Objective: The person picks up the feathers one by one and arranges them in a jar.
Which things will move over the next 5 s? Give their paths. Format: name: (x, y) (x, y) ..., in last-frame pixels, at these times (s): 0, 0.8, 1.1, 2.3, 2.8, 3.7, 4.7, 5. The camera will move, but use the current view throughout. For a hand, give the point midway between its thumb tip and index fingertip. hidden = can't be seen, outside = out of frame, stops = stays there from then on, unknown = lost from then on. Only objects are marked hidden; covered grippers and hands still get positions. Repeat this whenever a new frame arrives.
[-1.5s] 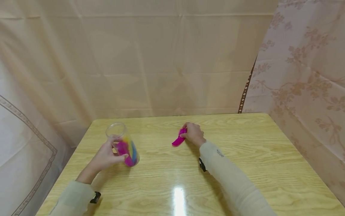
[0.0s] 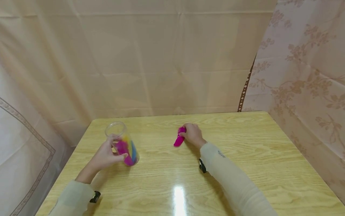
magenta feather: (180, 137) (170, 134) (158, 132) (136, 129) (131, 125) (125, 122) (116, 121) (116, 122)
right hand: (181, 132) (169, 127) (156, 126) (135, 118) (129, 115) (121, 111) (110, 112) (110, 112)

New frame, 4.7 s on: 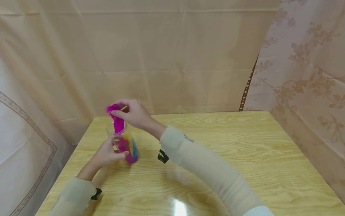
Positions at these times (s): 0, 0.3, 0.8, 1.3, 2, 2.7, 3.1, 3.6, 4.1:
magenta feather: (118, 119) (118, 120) (116, 124) (118, 127) (119, 129) (119, 131) (120, 132) (129, 149) (129, 149)
right hand: (112, 111) (111, 110) (108, 113) (109, 115) (108, 117) stops

